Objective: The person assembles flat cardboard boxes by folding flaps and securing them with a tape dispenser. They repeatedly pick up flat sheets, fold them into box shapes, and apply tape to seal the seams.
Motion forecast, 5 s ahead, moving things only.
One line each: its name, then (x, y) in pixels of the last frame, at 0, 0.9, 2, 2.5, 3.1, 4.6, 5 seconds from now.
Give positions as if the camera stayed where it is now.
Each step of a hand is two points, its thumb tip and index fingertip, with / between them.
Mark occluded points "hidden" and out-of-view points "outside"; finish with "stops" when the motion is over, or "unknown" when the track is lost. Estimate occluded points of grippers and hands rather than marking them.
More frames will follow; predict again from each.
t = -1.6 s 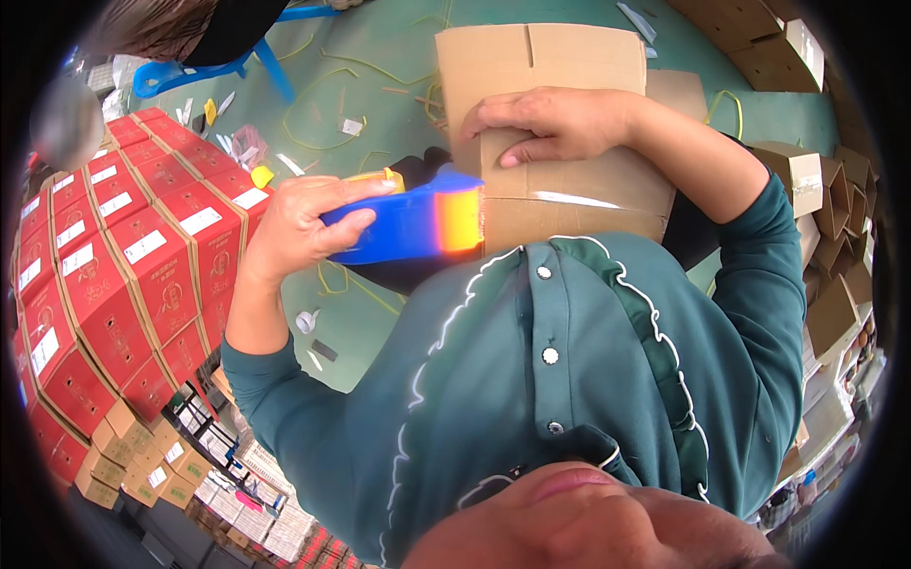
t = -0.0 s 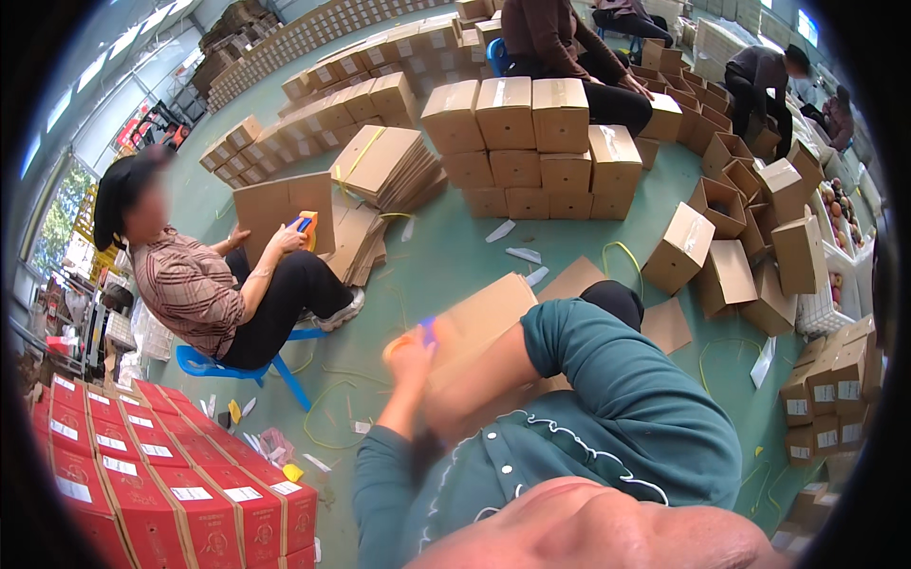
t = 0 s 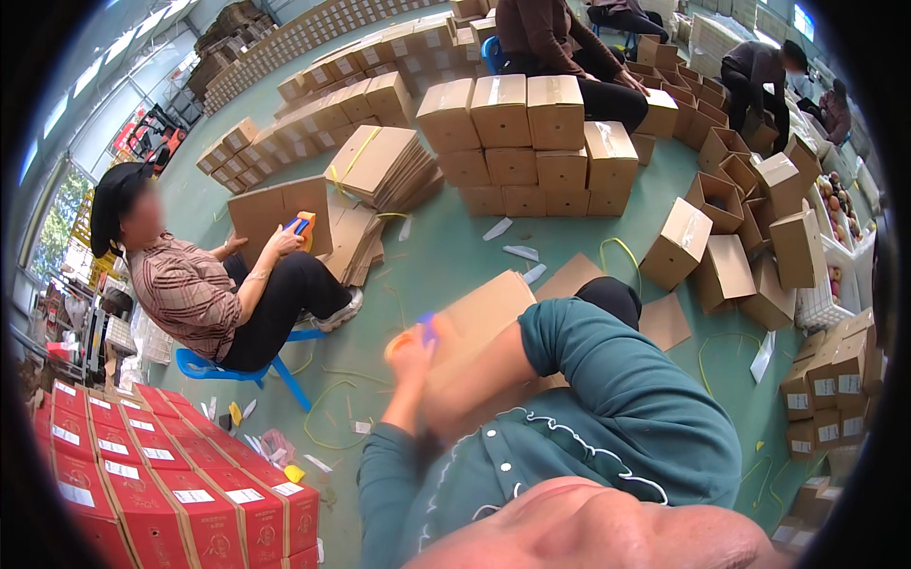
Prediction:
blue and orange tape dispenser: (416, 339) (433, 350) stops
brown cardboard box: (477, 378) (505, 370) (461, 391) (507, 380) (501, 385) hidden hidden
left hand: (431, 342)/(415, 321) (449, 377)/(449, 361) (345, 445)/(388, 360) (642, 370)/(594, 258) (468, 388)/(421, 357) (469, 385)/(476, 378) (449, 379)/(428, 362)
right hand: (442, 453)/(456, 426) (490, 438)/(455, 430) (513, 393)/(499, 359) (521, 390)/(500, 348) (534, 355)/(534, 301) (759, 176)/(746, 169) (538, 302)/(553, 289)

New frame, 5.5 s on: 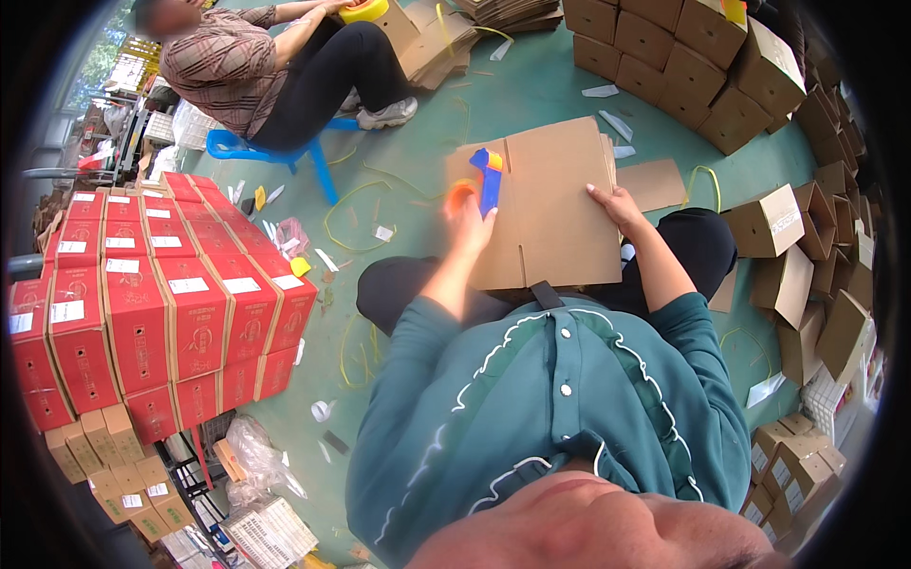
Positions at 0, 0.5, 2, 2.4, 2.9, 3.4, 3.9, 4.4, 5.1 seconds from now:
blue and orange tape dispenser: (478, 186) (417, 170) (471, 192) stops
brown cardboard box: (541, 206) (596, 118) (536, 202) (556, 203) (604, 237) (608, 235) (601, 223) (600, 225) (581, 223)
left hand: (494, 213)/(475, 198) (443, 188)/(420, 185) (531, 104)/(478, 74) (522, 111)/(472, 77) (514, 260)/(550, 199) (583, 247)/(591, 204) (585, 237)/(618, 219) (586, 163)/(604, 133) (592, 296)/(607, 235)
right hand: (591, 184)/(590, 190) (651, 203)/(645, 191) (592, 243)/(598, 177) (611, 228)/(626, 157) (671, 214)/(658, 185) (610, 238)/(607, 223) (627, 313)/(614, 277) (627, 241)/(642, 206) (622, 188)/(624, 168)

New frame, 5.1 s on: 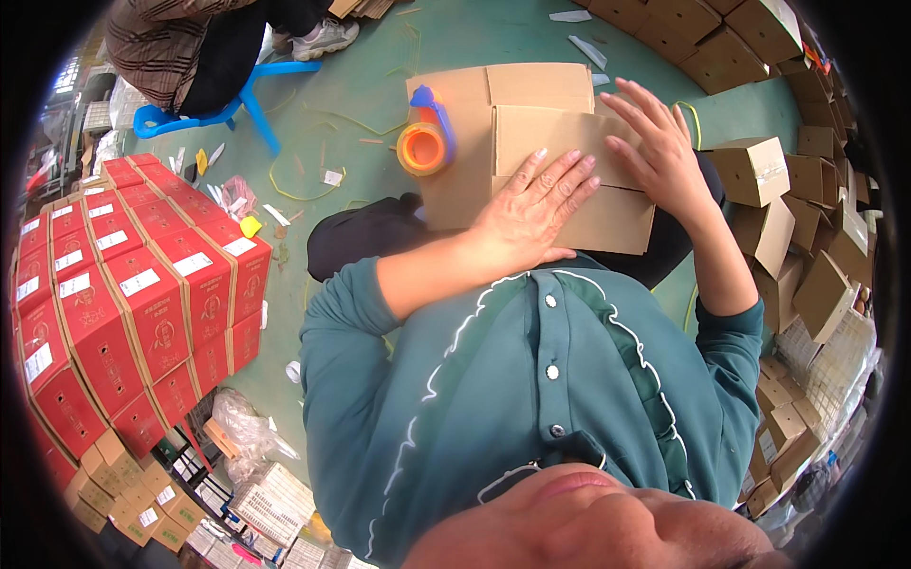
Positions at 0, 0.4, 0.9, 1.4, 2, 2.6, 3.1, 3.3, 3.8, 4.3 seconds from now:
blue and orange tape dispenser: (427, 137) (427, 137) (427, 137) (427, 137) (417, 108) (486, 184) (498, 193) (503, 190) (526, 193) (511, 194)
brown cardboard box: (572, 182) (569, 183) (547, 196) (541, 188) (546, 182) (538, 200) (547, 192) (554, 188) (561, 190) (528, 187)
left hand: (574, 251)/(593, 183) (564, 256)/(591, 197) (548, 245)/(574, 216) (522, 199)/(538, 172) (418, 114)/(410, 93) (430, 187)/(442, 155) (462, 194)/(466, 168) (473, 190)/(477, 162) (502, 192)/(506, 150) (479, 199)/(489, 161)
right hand: (613, 131)/(614, 106) (585, 141)/(589, 116) (566, 165)/(566, 132) (589, 176)/(581, 126) (575, 168)/(564, 121) (544, 160)/(544, 109) (577, 170)/(569, 181) (578, 166)/(580, 185) (601, 164)/(603, 180) (611, 145)/(612, 157)

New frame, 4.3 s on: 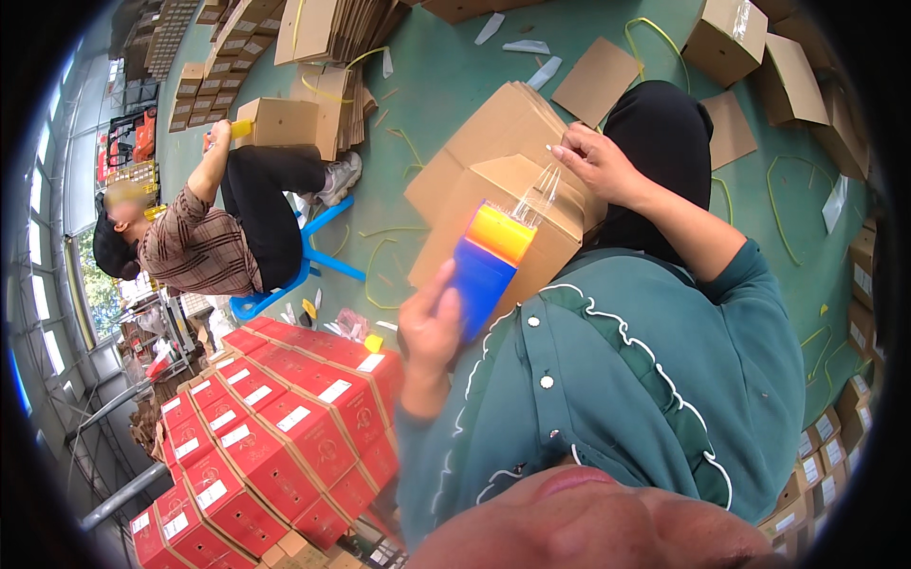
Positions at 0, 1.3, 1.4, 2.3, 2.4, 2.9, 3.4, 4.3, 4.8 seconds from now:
blue and orange tape dispenser: (485, 265) (518, 276) (498, 286) (416, 333) (423, 327) (423, 326) (449, 289) (431, 188) (430, 196)
brown cardboard box: (512, 239) (492, 247) (481, 249) (464, 275) (461, 277) (476, 275) (471, 287) (488, 256) (484, 265)
left hand: (453, 291)/(445, 259) (488, 297)/(493, 268) (469, 304)/(471, 275) (395, 349)/(393, 326) (401, 344)/(401, 321) (402, 342)/(401, 320) (432, 296)/(425, 277) (425, 207)/(406, 191) (508, 319)/(474, 283)
right hand: (554, 153)/(569, 158) (443, 296)/(435, 298) (443, 289)/(437, 296) (435, 280)/(428, 281) (452, 291)/(425, 281) (474, 283)/(428, 274) (467, 289)/(416, 280) (551, 287)/(495, 257) (542, 305)/(489, 286)

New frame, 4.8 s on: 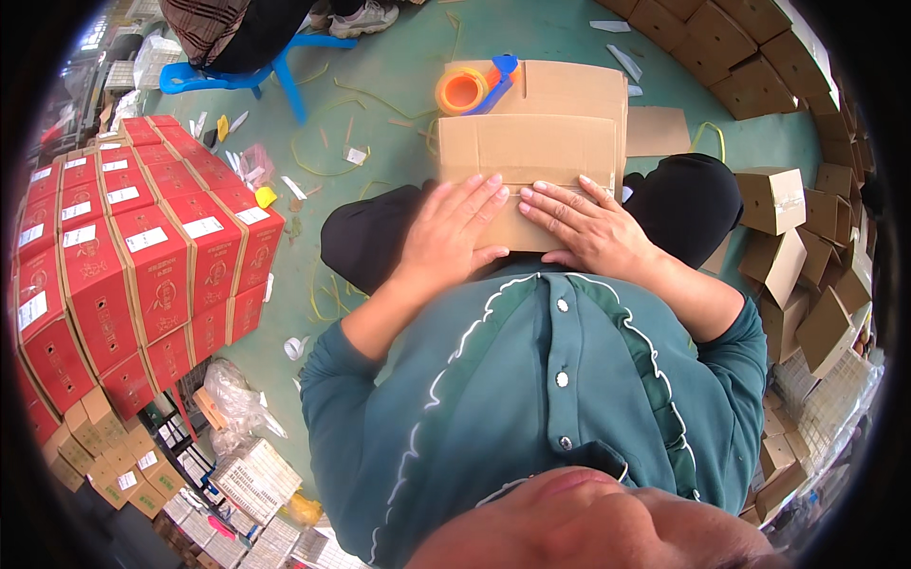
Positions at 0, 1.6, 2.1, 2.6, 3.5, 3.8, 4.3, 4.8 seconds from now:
brown cardboard box: (527, 182) (535, 173) (540, 174) (530, 177) (531, 166) (569, 180) (513, 168) (678, 163)
left hand: (503, 249)/(502, 191) (471, 204)/(457, 167) (482, 204)/(463, 162) (516, 146)/(522, 103) (548, 176)/(542, 113) (501, 151)/(495, 108) (477, 170)/(501, 157) (463, 160)/(486, 154)
right hand: (552, 258)/(527, 204) (599, 191)/(602, 144) (606, 175)/(597, 127) (562, 163)/(532, 106) (508, 189)/(495, 139) (545, 178)/(535, 106) (588, 144)/(578, 143) (787, 195)/(766, 173)

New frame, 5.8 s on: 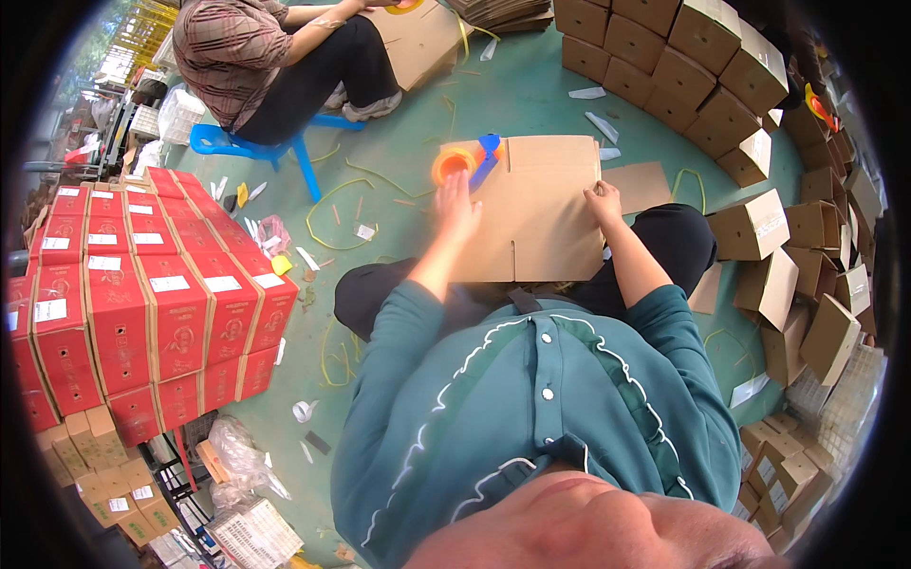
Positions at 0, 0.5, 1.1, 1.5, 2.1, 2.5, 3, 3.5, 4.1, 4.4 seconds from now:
blue and orange tape dispenser: (464, 162) (458, 185) (447, 173) (463, 165) (456, 182) stops
brown cardboard box: (527, 208) (502, 212) (618, 149) (658, 198) (701, 265) hidden (665, 292) (637, 320) (514, 287) (454, 263)
left hand: (479, 205)/(464, 171) (477, 209)/(460, 198) (465, 191)/(450, 181) (477, 188)/(460, 164) (584, 108)/(540, 66) (500, 120)/(473, 105) (549, 98)/(521, 67) (504, 244)/(513, 170) (560, 246)/(560, 185) (563, 236)/(572, 212)
right hand: (584, 190)/(596, 182) (578, 182)/(583, 178) (673, 216)/(679, 201) (638, 279)/(628, 243) (578, 212)/(584, 160) (617, 200)/(631, 156) (600, 209)/(612, 162) (620, 196)/(610, 180) (602, 223)/(601, 214) (597, 264)/(598, 223)

